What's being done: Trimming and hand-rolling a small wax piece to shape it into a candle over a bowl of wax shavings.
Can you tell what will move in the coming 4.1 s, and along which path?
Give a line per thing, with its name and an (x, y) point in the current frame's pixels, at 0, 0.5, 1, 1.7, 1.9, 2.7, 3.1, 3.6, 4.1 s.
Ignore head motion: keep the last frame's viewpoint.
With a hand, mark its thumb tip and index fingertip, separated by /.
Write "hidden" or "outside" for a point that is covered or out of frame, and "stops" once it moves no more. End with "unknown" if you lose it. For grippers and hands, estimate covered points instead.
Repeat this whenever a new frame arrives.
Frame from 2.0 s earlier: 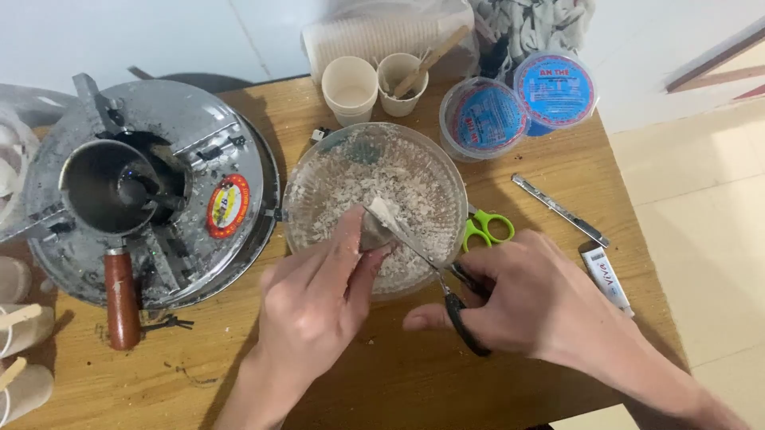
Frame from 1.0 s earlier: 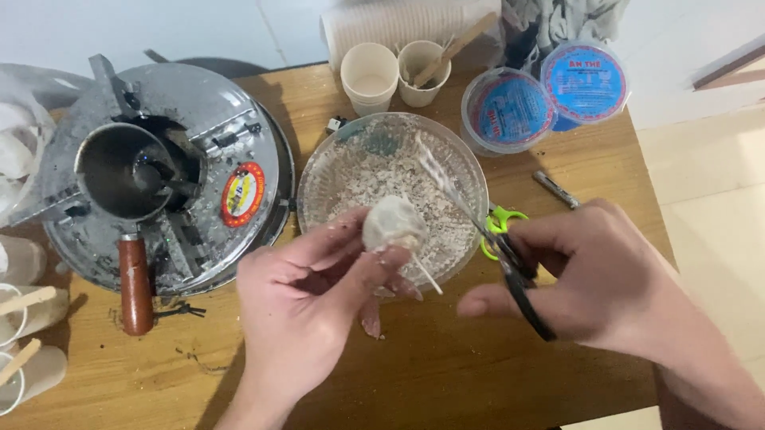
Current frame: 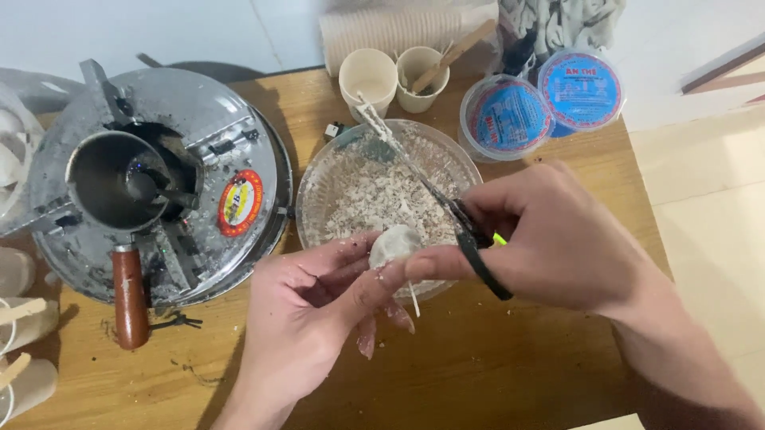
small white wax candle with wick: (396, 250) (342, 223) (346, 186) (403, 211) (409, 196) (356, 217) (359, 169) (370, 160) (366, 170)
black-handled scissors: (452, 210) (498, 197) (502, 209) (545, 222) (524, 260) (450, 209) (450, 201) (420, 336) (420, 336)
left hand: (402, 273)/(406, 251) (350, 255)/(319, 206) (369, 194)/(331, 234) (417, 238)/(417, 217) (425, 213)/(410, 215) (370, 226)/(362, 250) (373, 159)/(348, 219) (372, 134)/(386, 180) (376, 148)/(391, 184)
right hand: (410, 263)/(514, 254) (474, 225)/(571, 207) (506, 221)/(571, 208) (497, 256)/(601, 243) (481, 290)/(578, 274) (464, 195)/(459, 170) (457, 196)/(459, 184) (392, 197)/(384, 159) (376, 175)/(391, 166)

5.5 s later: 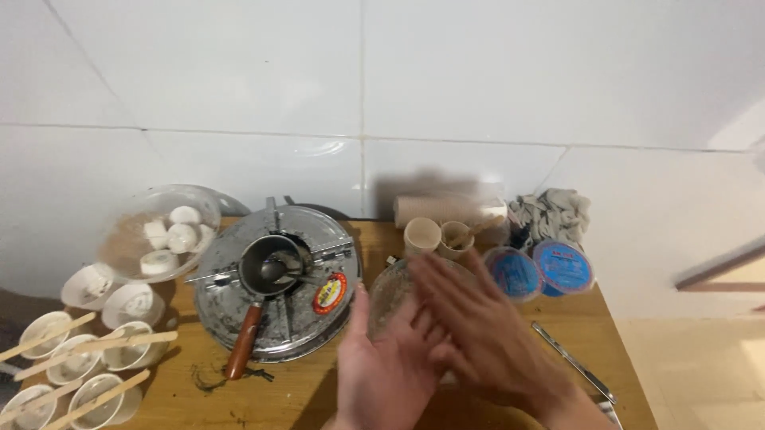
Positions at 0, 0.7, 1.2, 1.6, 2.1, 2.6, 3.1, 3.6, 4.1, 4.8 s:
left hand: (359, 284)/(442, 266) (409, 278)/(446, 267) (510, 320)/(491, 238) (468, 312)/(459, 249) (446, 290)/(422, 238) (425, 290)/(380, 217) (430, 361)/(464, 291) (462, 357)/(486, 335) (459, 367)/(477, 333) (449, 340)/(449, 295)
right hand: (430, 351)/(407, 265) (407, 370)/(381, 335) (535, 264)/(457, 245) (668, 263)/(579, 185) (494, 288)/(490, 221) (461, 412)/(436, 295) (449, 398)/(394, 325) (484, 318)/(446, 283) (506, 348)/(446, 282) (676, 260)/(522, 233)

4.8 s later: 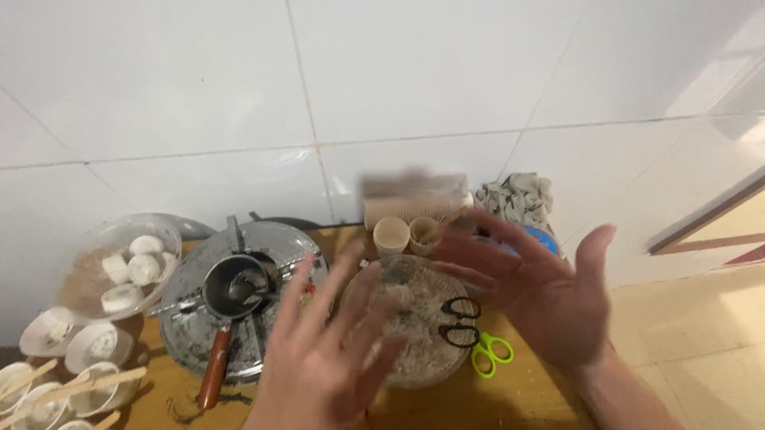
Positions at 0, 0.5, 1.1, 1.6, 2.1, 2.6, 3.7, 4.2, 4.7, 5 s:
small white wax candle with wick: (398, 297) (398, 297) (398, 297) (398, 297) (398, 297) (398, 297) (382, 365) (382, 360) (375, 338) (392, 357)
black-handled scissors: (435, 320) (435, 320) (435, 320) (435, 320) (435, 320) (435, 320) (418, 379) (450, 379) (475, 372) (462, 387)
clear plastic bowl of wax shavings: (404, 320) (404, 320) (404, 320) (404, 320) (405, 315) (402, 395) (398, 388) stops
left hand: (406, 339)/(399, 295) (393, 257)/(366, 201) (407, 243)/(412, 191) (305, 300)/(351, 311) (398, 378)/(403, 375) outside/(405, 410) (385, 388)/(377, 351) (380, 387)/(381, 344) (376, 365)/(371, 322) (395, 380)/(388, 340)
right hand: (605, 232)/(464, 223) (634, 241)/(509, 183) (611, 147)/(531, 112) (496, 234)/(519, 161) (603, 358)/(644, 294) (539, 399)/(534, 368) (456, 364)/(432, 363) (493, 365)/(475, 367) (498, 413)/(513, 364) (470, 428)/(489, 387)

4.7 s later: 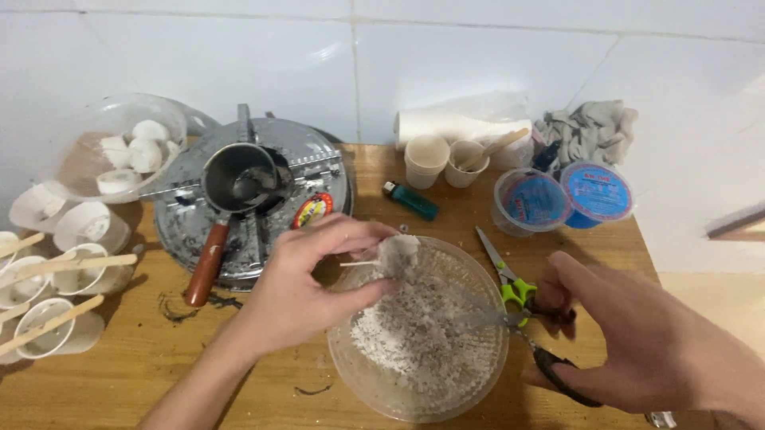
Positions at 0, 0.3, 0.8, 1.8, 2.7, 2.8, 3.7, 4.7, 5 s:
small white wax candle with wick: (398, 257) (417, 281) (405, 271) (413, 305) (408, 307) (409, 306) (404, 309) (418, 309) (422, 316)
black-handled scissors: (512, 320) (497, 333) (471, 317) (460, 333) (467, 338) (467, 337) (467, 337) (478, 334) (474, 340)
left hand: (394, 290)/(396, 236) (417, 309)/(415, 258) (407, 306)/(397, 252) (433, 347)/(425, 301) (422, 334)/(406, 332) (423, 334)/(418, 315) (423, 332)/(399, 334) (434, 338)/(422, 283) (432, 357)/(432, 296)
right hand: (528, 371)/(558, 319) (495, 380)/(527, 339) (467, 369)/(518, 329) (462, 378)/(511, 322) (501, 353)/(525, 351) (501, 344)/(526, 352) (518, 362)/(527, 361) (504, 368)/(532, 345) (502, 368)/(531, 340)

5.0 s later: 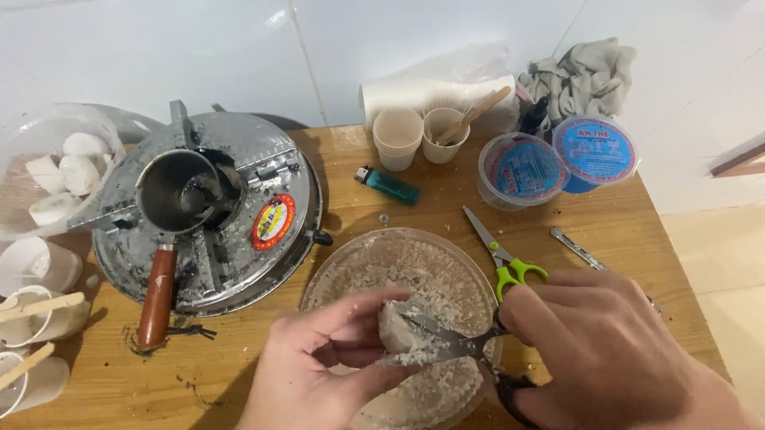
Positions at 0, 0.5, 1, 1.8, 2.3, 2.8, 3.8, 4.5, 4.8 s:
small white wax candle with wick: (404, 328) (403, 336) (383, 315) (381, 308) (392, 317) (386, 316) (370, 305) (389, 318) (381, 312)
black-handled scissors: (466, 346) (463, 349) (462, 333) (456, 328) (457, 342) (453, 337) (452, 332) (452, 344) (450, 340)
left hand: (421, 372)/(415, 302) (420, 375)/(422, 322) (405, 343)/(378, 361) (406, 335)/(366, 342) (413, 346)/(396, 345) (389, 350)/(398, 323) (393, 327)/(383, 303) (407, 346)/(389, 334) (399, 337)/(387, 306)
right hand: (503, 368)/(531, 338) (506, 356)/(527, 347) (508, 329)/(529, 347) (494, 331)/(522, 349) (485, 344)/(527, 368) (438, 355)/(519, 359) (458, 346)/(529, 368) (455, 357)/(521, 374) (462, 352)/(523, 374)

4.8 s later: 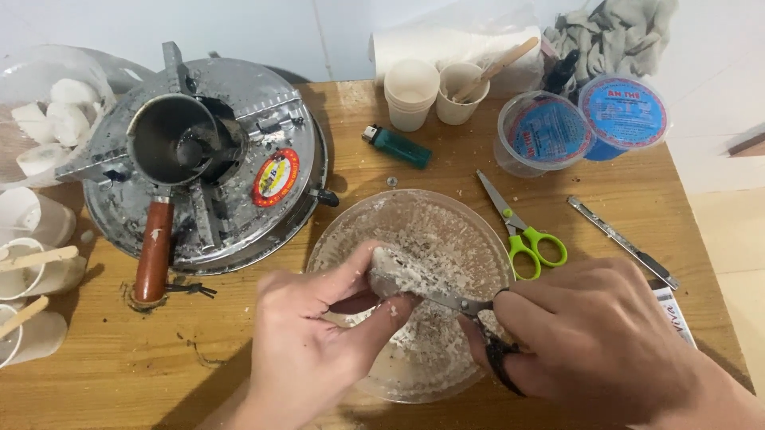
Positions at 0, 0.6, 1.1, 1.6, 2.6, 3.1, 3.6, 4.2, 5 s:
small white wax candle with wick: (391, 274) (397, 283) (404, 283) (379, 266) (384, 268) (419, 294) (418, 295) (434, 261) (425, 274)
black-handled scissors: (463, 305) (467, 311) (464, 312) (463, 308) (464, 311) (501, 303) (513, 278) (541, 294) (493, 334)
left hand: (409, 300)/(397, 267) (420, 315)/(414, 269) (421, 313)/(404, 304) (400, 286)/(376, 240) (390, 279)/(368, 242) (435, 344)/(432, 270) (408, 324)/(424, 262) (455, 310)/(442, 236) (433, 310)/(414, 240)
right hand: (474, 317)/(539, 341) (456, 331)/(545, 339) (476, 319)/(537, 341) (467, 320)/(541, 340) (469, 326)/(538, 346) (503, 312)/(583, 317) (519, 285)/(588, 285) (546, 348)/(601, 308) (504, 368)/(556, 341)

